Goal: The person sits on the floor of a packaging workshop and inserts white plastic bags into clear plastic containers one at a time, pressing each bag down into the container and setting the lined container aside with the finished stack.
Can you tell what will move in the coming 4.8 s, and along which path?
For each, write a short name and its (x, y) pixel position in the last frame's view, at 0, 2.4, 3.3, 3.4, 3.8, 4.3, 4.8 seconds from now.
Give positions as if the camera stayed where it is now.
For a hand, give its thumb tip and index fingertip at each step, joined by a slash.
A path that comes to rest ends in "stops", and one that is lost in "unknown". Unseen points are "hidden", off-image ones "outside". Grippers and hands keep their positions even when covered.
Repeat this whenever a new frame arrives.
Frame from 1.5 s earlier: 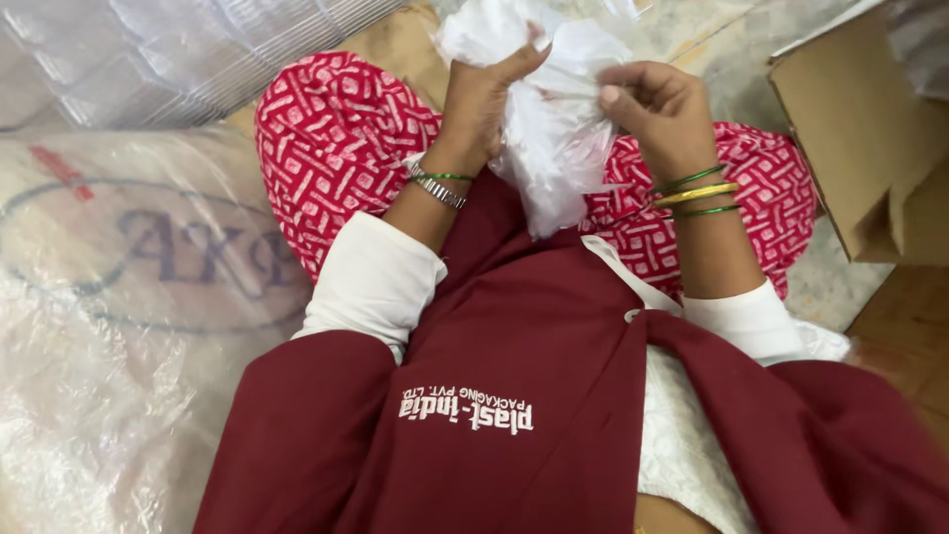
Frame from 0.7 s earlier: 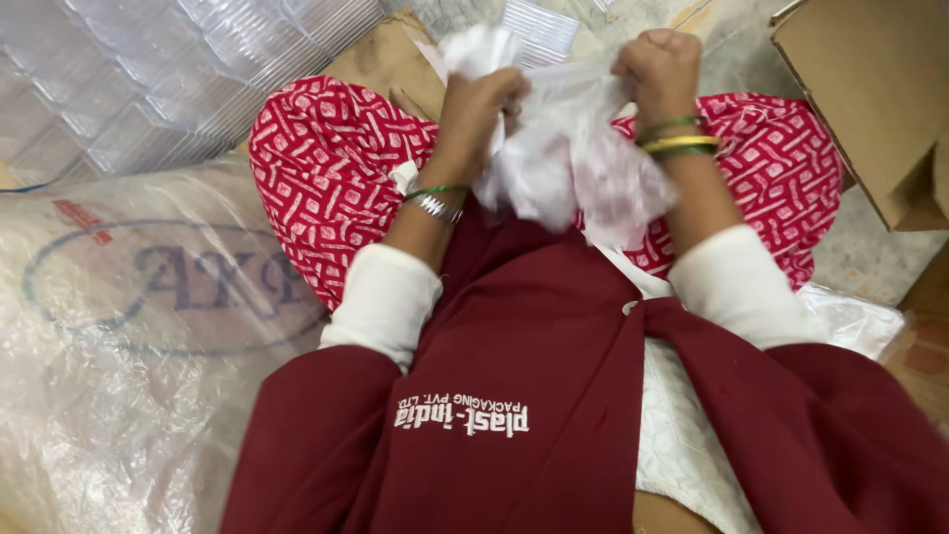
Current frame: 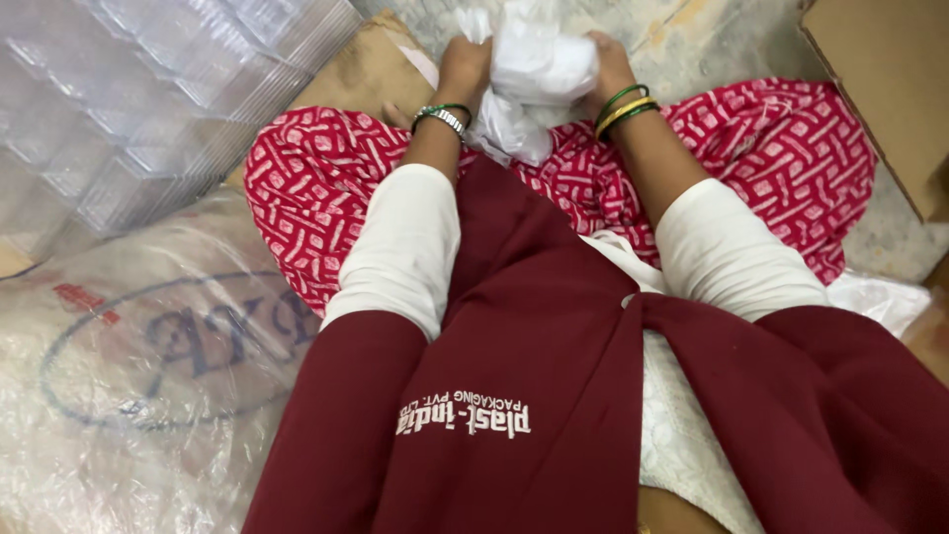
bunch of white plastic bags: (494, 104) (441, 100) (447, 75) (466, 88) (501, 124) (549, 159) (518, 101)
stack of clear plastic containers: hidden hidden (516, 17) (535, 40) (570, 55) stops
left hand: (502, 19)/(491, 41) (418, 32)/(425, 36) (449, 15)/outside (466, 27)/outside (502, 47)/(502, 23) (542, 91)/(564, 86) (532, 6)/(501, 33)
right hand: (565, 27)/(552, 38) outside (530, 14)/outside (527, 49)/(543, 21) (583, 77)/(582, 59) (601, 99)/(597, 111) (614, 33)/(623, 62)

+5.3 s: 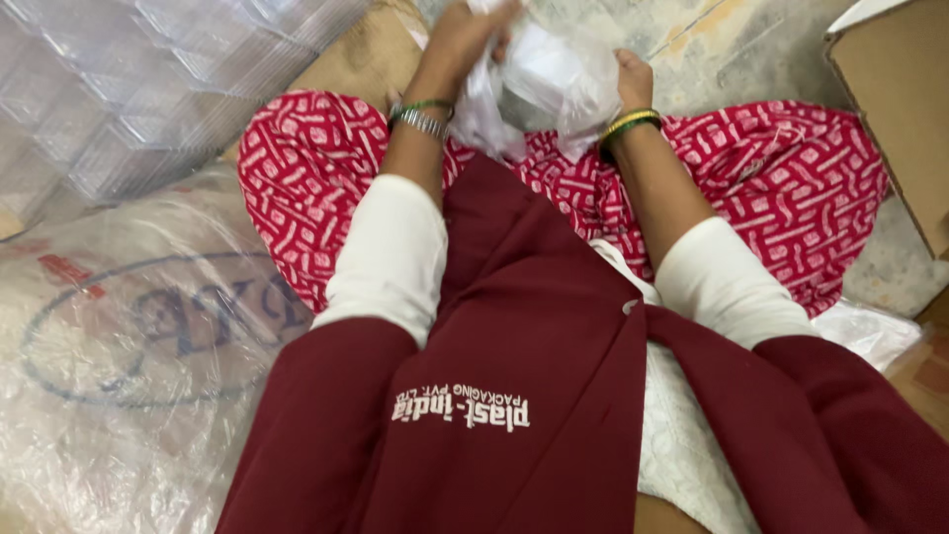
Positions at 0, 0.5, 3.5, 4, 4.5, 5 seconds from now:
bunch of white plastic bags: (480, 96) (492, 109) (440, 109) (502, 69) (440, 78) (527, 89)
stack of clear plastic containers: hidden hidden hidden hidden outside (564, 38)
left hand: (516, 13)/(500, 43) (493, 37)/(489, 37) (416, 11)/(458, 39) (459, 8)/(472, 15) (436, 14)/outside (524, 9)/outside
right hand: (600, 37)/(587, 41) (586, 56)/(584, 58) unknown

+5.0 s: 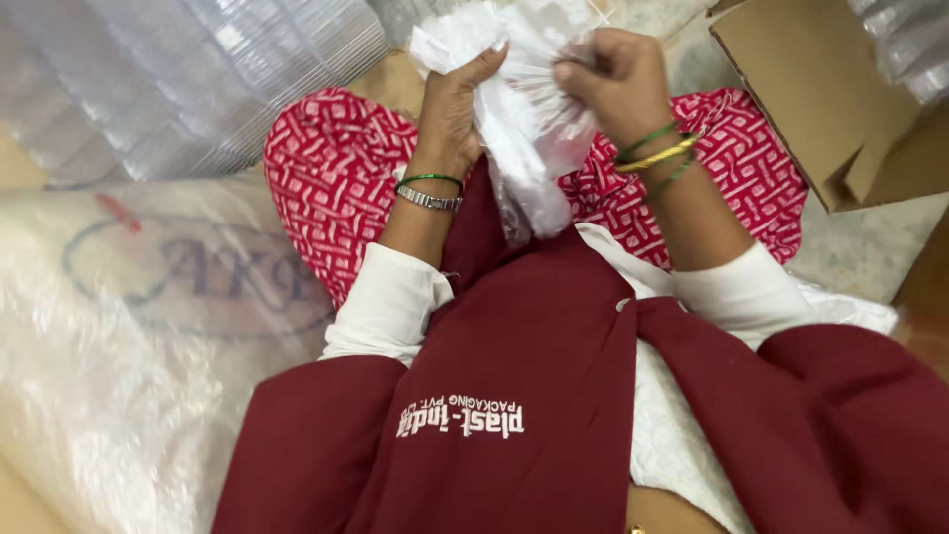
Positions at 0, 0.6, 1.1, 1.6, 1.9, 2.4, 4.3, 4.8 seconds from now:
bunch of white plastic bags: (507, 111) (519, 165) (494, 128) (476, 131) (473, 140) (478, 159) (458, 138) (481, 112)
stack of clear plastic containers: (552, 30) (552, 30) (552, 30) (501, 38) (507, 50) (510, 65) hidden hidden
thin white plastic bag: (555, 96) (559, 163) (541, 99) (525, 93) (532, 108) (526, 106) hidden hidden
left hand: (501, 49)/(506, 38) (517, 105)/(523, 90) (499, 60)/(486, 81) (488, 47)/(488, 60) (485, 65)/(480, 79) (479, 90)/(473, 93) (452, 68)/(452, 64) (475, 53)/(481, 50)
right hand: (555, 72)/(563, 76) (577, 88)/(571, 106) (567, 43)/(578, 58) (560, 71)/(548, 77) (565, 93)/(564, 76) (555, 87)/(560, 90) unknown

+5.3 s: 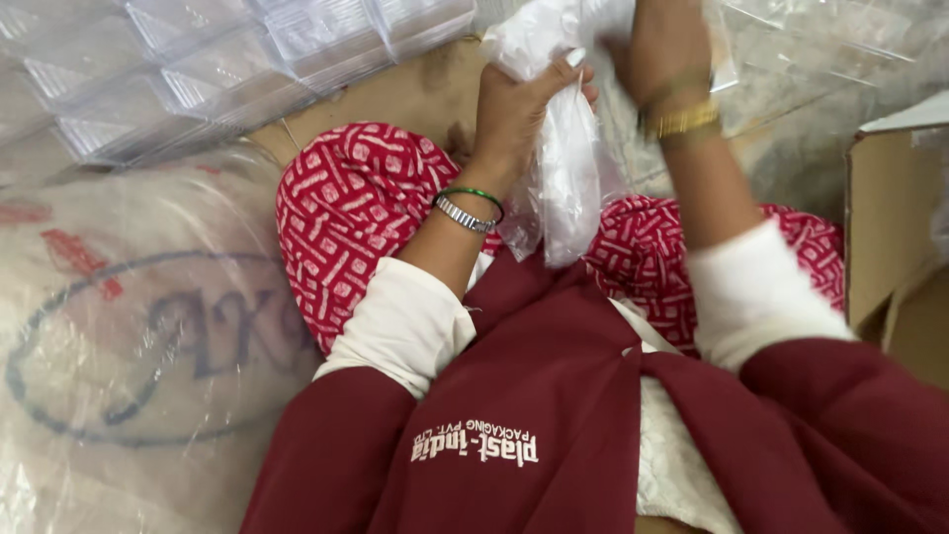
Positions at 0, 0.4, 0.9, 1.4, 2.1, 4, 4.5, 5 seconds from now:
bunch of white plastic bags: (564, 133) (585, 176) (581, 217) (559, 163) (533, 143) (545, 181) (556, 131) (570, 117)
stack of clear plastic containers: (608, 27) (616, 62) (626, 112) (626, 112) (592, 127) hidden hidden hidden
thin white plastic bag: hidden hidden (619, 214) (617, 190) (588, 129) hidden hidden hidden
left hand: (572, 67)/(572, 56) (613, 104)/(607, 85) (605, 148)/(606, 129) (585, 101)/(563, 110) (561, 79)/(554, 94) (575, 103)/(568, 94) (578, 50)/(561, 38) (576, 33)/(575, 33)
right hand: (608, 63)/(645, 12) (616, 138)/(630, 126) (644, 158)/(631, 174) (691, 109)/(687, 129) (637, 100)/(614, 95) unknown

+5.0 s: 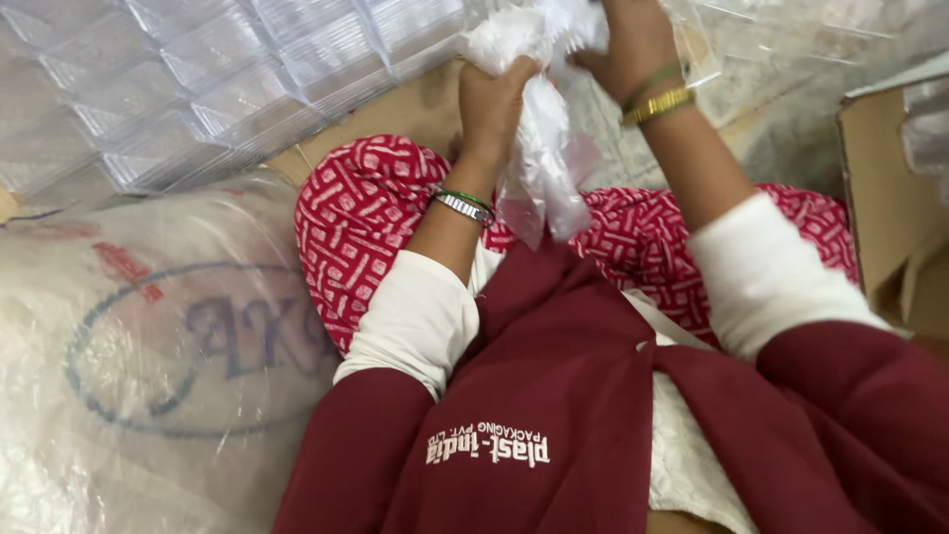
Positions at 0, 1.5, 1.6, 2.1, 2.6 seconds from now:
bunch of white plastic bags: (537, 126) (581, 202) (588, 214) (571, 217) (527, 158)
stack of clear plastic containers: (575, 25) (621, 107) (621, 107) (621, 107) (582, 116)
thin white plastic bag: hidden hidden hidden (647, 196) (582, 109)
left hand: (533, 58)/(533, 58) (581, 143)/(581, 131) (594, 154)/(597, 149) (593, 152)/(592, 159) (541, 78)/(518, 94)
right hand: (582, 77)/(605, 23) (639, 154)/(633, 184) (644, 162)/(635, 190) (708, 128)/(713, 143) (612, 88)/(608, 94)

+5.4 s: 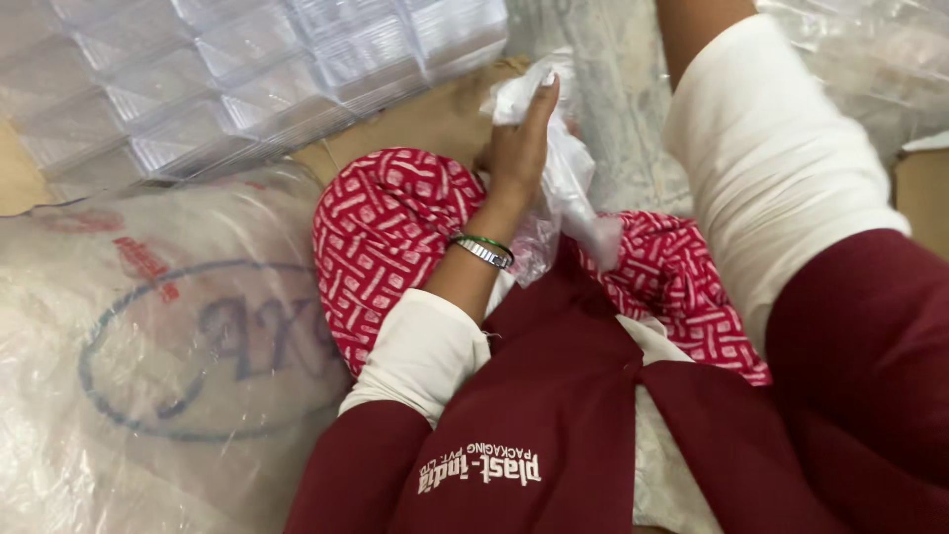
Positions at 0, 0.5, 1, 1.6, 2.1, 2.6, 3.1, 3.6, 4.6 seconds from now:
bunch of white plastic bags: (556, 163) (567, 156) (591, 205) (590, 246) (550, 157) (550, 168) (549, 179) (547, 175) (605, 133)
stack of clear plastic containers: hidden hidden hidden (616, 123) (616, 123) (618, 139) (621, 134) (621, 145) (604, 268)
thin white plastic bag: hidden hidden (657, 169) (663, 204) (612, 118) (613, 127) (616, 119) (629, 135) (548, 237)
left hand: (551, 87)/(557, 86) (585, 96)/(579, 80) (609, 137)/(604, 109) (616, 181)/(630, 179) (581, 67)/(558, 83) unknown

